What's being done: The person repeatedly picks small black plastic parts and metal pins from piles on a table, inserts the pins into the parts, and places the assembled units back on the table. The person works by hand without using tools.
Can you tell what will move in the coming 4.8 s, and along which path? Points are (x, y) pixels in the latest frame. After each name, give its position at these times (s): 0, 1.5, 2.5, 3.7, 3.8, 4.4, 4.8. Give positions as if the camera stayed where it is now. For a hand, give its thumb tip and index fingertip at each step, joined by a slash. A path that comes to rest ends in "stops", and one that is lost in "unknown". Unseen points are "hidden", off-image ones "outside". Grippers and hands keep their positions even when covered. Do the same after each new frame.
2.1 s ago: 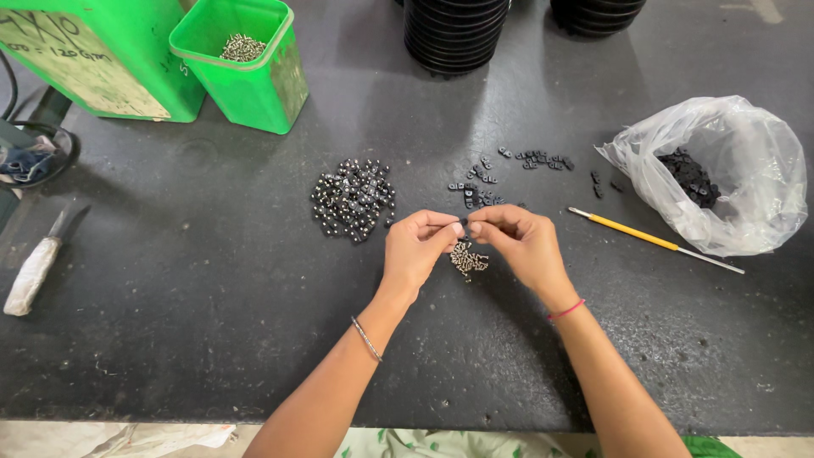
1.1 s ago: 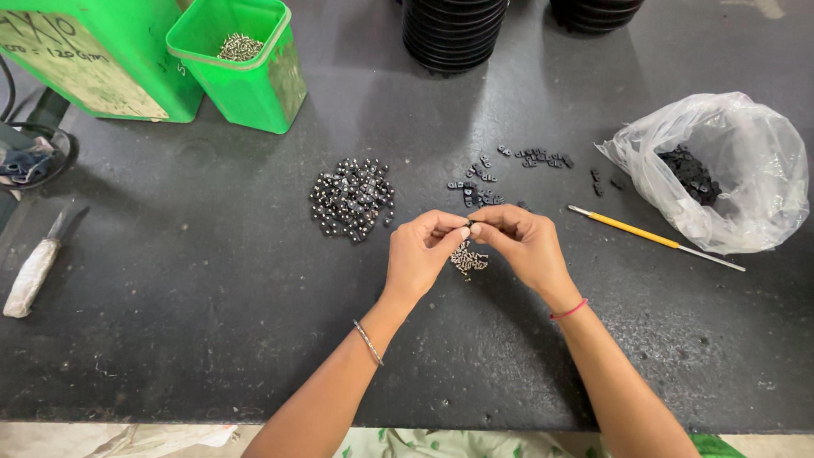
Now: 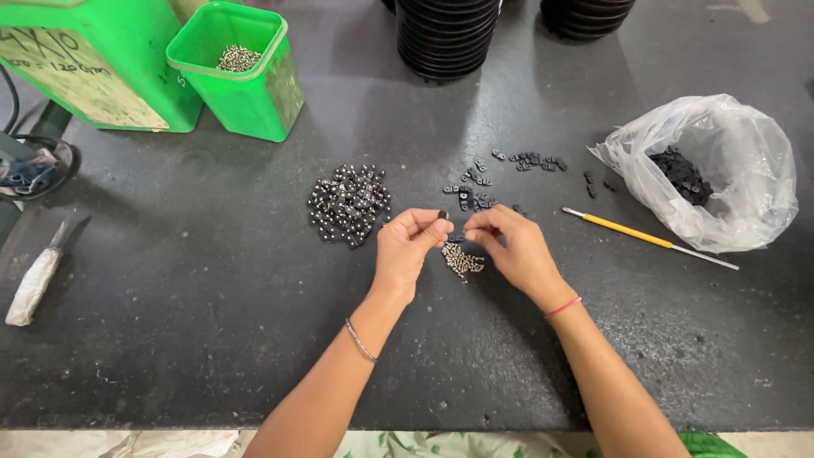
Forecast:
small black plastic part: (443, 215) (465, 235) (466, 235) hidden hidden hidden hidden
small black plastic part: hidden hidden hidden (458, 238) (454, 238) (450, 230) (448, 224)
left hand: (444, 224)/(443, 218) (462, 238)/(455, 234) (463, 236)/(457, 232) (392, 211)/(387, 198) (411, 218)/(408, 206) (443, 226)/(440, 219) (441, 227)/(441, 219)
right hand: (471, 236)/(471, 228) (476, 235)/(473, 232) (470, 231)/(477, 233) (469, 240)/(466, 225) (461, 244)/(457, 231) (469, 247)/(463, 235) (465, 251)/(461, 244)

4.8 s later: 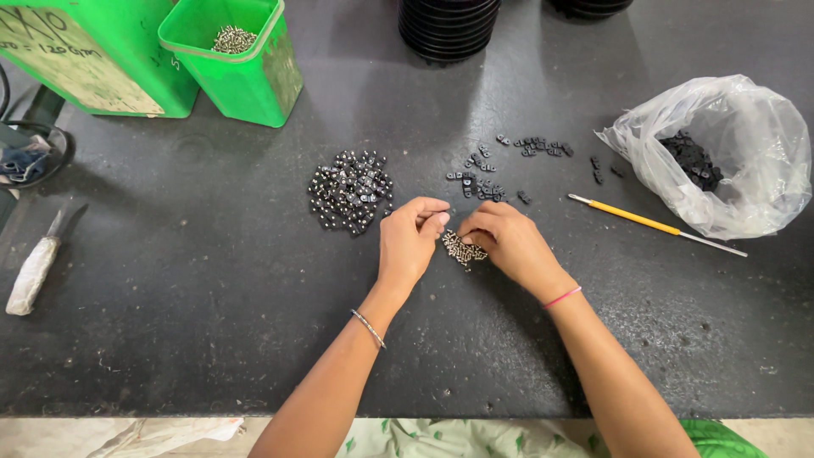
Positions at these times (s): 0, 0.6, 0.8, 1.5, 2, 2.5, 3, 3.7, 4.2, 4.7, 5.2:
small black plastic part: (450, 211) (460, 215) (461, 217) (439, 194) (434, 189) (457, 205) (463, 213) hidden hidden hidden hidden
small black plastic part: hidden hidden hidden hidden hidden hidden hidden (503, 209) (488, 216) (461, 216) (458, 211)
left hand: (444, 214)/(444, 206) (454, 219)/(452, 210) (454, 221)/(455, 213) (433, 199)/(431, 195) (432, 198)/(436, 185) (453, 212)/(449, 205) (459, 219)/(458, 212) (381, 186)/(375, 174) (450, 219)/(447, 202) (458, 219)/(453, 212) (455, 218)/(451, 211)
right hand: (468, 238)/(464, 231) (467, 222)/(471, 212) (470, 221)/(475, 214) (466, 232)/(459, 219) (452, 228)/(449, 219) (468, 211)/(472, 204) (471, 214)/(471, 206) (524, 190)/(527, 180) (492, 218)/(498, 210) (496, 247)/(487, 232) (488, 239)/(484, 229)

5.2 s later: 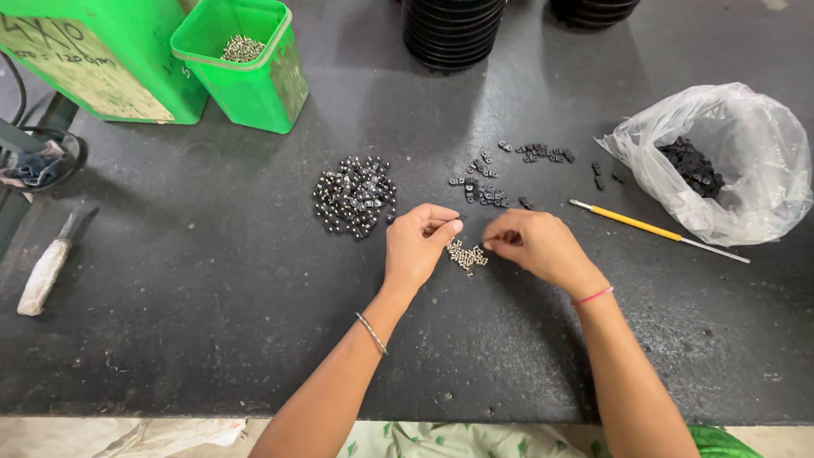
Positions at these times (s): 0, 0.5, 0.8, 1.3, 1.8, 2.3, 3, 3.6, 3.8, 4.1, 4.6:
small black plastic part: (460, 218) (468, 223) (471, 225) (472, 217) (446, 206) (466, 219) (472, 229) hidden hidden hidden hidden
left hand: (458, 224)/(454, 217) (463, 230)/(460, 222) (466, 232)/(463, 224) (467, 224)/(467, 215) (449, 213)/(448, 206) (464, 227)/(459, 222) (470, 236)/(466, 231) (350, 203)/(341, 185) (380, 213)/(371, 202) (402, 225)/(399, 213) (419, 232)/(419, 211)
right hand: (490, 245)/(486, 236) (480, 228)/(481, 221) (480, 229)/(482, 222) (486, 225)/(481, 214) (482, 253)/(476, 240) (479, 224)/(481, 215) (479, 229)/(476, 221) (521, 206)/(525, 197) (511, 212)/(520, 204) (500, 211)/(506, 205) (436, 231)/(439, 225)

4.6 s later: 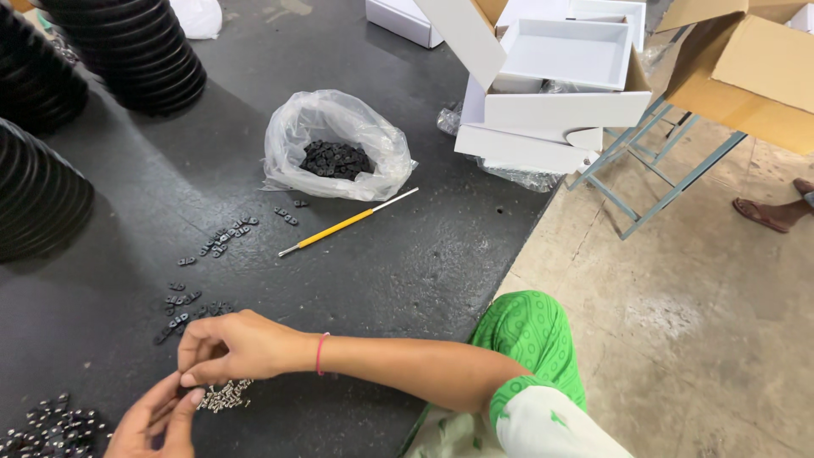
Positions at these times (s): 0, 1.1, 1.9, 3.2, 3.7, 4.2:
small black plastic part: (184, 387) (175, 363) (217, 338) (163, 359) (185, 352) (199, 345)
small metal pin: hidden hidden hidden (235, 356) (220, 328) (206, 341)
left hand: (196, 385)/(179, 368) (172, 370)/(165, 365) (216, 351)/(210, 346) (167, 364)/(170, 348) (194, 355)/(190, 350) (202, 353)/(199, 346)
right hand: (190, 383)/(193, 372) (227, 336)/(218, 334) (228, 331)/(228, 326) (242, 354)/(237, 347) (226, 321)/(216, 316) (221, 335)/(214, 330)

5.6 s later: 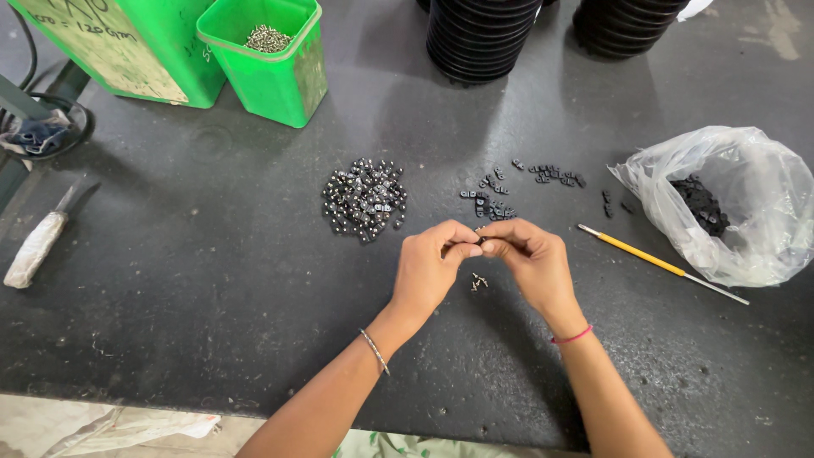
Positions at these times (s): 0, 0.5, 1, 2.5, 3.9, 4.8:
small black plastic part: (481, 240) (466, 234) hidden hidden hidden hidden
small black plastic part: hidden hidden (515, 218) (469, 221) (461, 211) (460, 214)
left hand: (476, 244)/(472, 237) (456, 232)/(451, 226) (430, 221)/(426, 209) (462, 227)/(460, 221) (460, 221)/(463, 208) (461, 224)/(461, 212)
right hand: (487, 242)/(484, 233) (492, 237)/(489, 223) (514, 227)/(519, 215) (485, 234)/(487, 228) (474, 244)/(473, 236) (475, 243)/(472, 235)

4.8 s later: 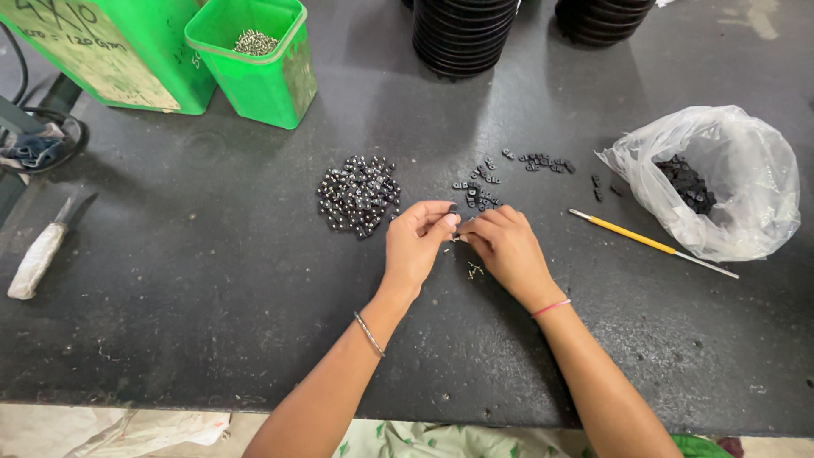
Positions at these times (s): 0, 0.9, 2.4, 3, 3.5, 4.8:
small black plastic part: (453, 209) (471, 228) hidden hidden hidden hidden
small black plastic part: hidden hidden (464, 224) (450, 208) (465, 218) (442, 206)
left hand: (454, 219)/(454, 207) (465, 236)/(463, 229) (455, 222)/(455, 214) (448, 216)/(447, 206) (458, 224)/(456, 217) (442, 211)/(443, 197)
right hand: (469, 237)/(465, 229) (476, 229)/(478, 220) (469, 234)/(466, 224) (464, 234)/(467, 228) (471, 225)/(477, 217) (455, 244)/(459, 238)

